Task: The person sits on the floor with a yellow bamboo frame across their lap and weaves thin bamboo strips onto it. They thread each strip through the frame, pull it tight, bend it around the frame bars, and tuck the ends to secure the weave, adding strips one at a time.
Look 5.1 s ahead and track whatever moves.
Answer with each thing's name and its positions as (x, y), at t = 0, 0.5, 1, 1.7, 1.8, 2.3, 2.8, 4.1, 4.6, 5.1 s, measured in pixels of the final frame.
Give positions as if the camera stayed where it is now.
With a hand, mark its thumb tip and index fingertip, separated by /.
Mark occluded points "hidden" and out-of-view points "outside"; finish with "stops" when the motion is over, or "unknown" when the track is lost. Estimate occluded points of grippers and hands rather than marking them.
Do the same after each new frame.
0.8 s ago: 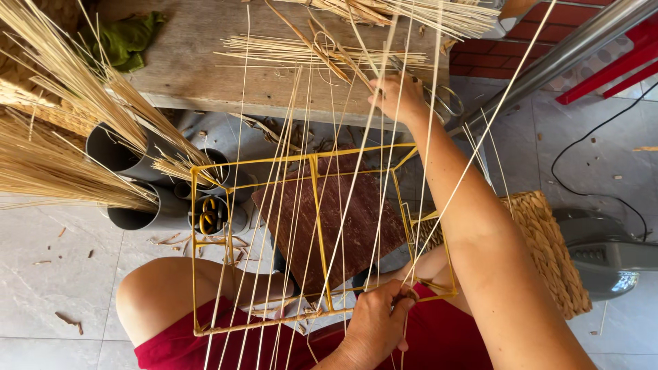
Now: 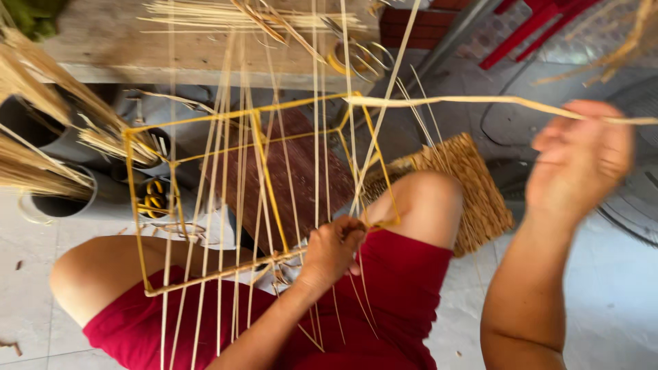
yellow frame with thin bamboo ribs: (265, 180) (272, 196) stops
flat tan weaving strip: (514, 101) (557, 325) (545, 288) (454, 253) (451, 255) (464, 256) (463, 232) (466, 210) (410, 164) (388, 171)
left hand: (360, 232)/(362, 232) (358, 247)/(368, 246) (366, 252)/(366, 244) (370, 252)/(366, 247) (370, 250)/(366, 244) (357, 249)/(365, 240) (357, 252)/(365, 243) (370, 240)/(364, 239) (373, 238)/(363, 237) (374, 238)/(371, 242)
right hand: (589, 119)/(580, 112) (591, 290)/(591, 278) outside (460, 263)/(478, 249) (453, 266)/(457, 255) (440, 250)/(431, 245) (430, 229)/(420, 226) (391, 245)/(391, 240) (377, 216)/(377, 212) (380, 258)/(378, 226)

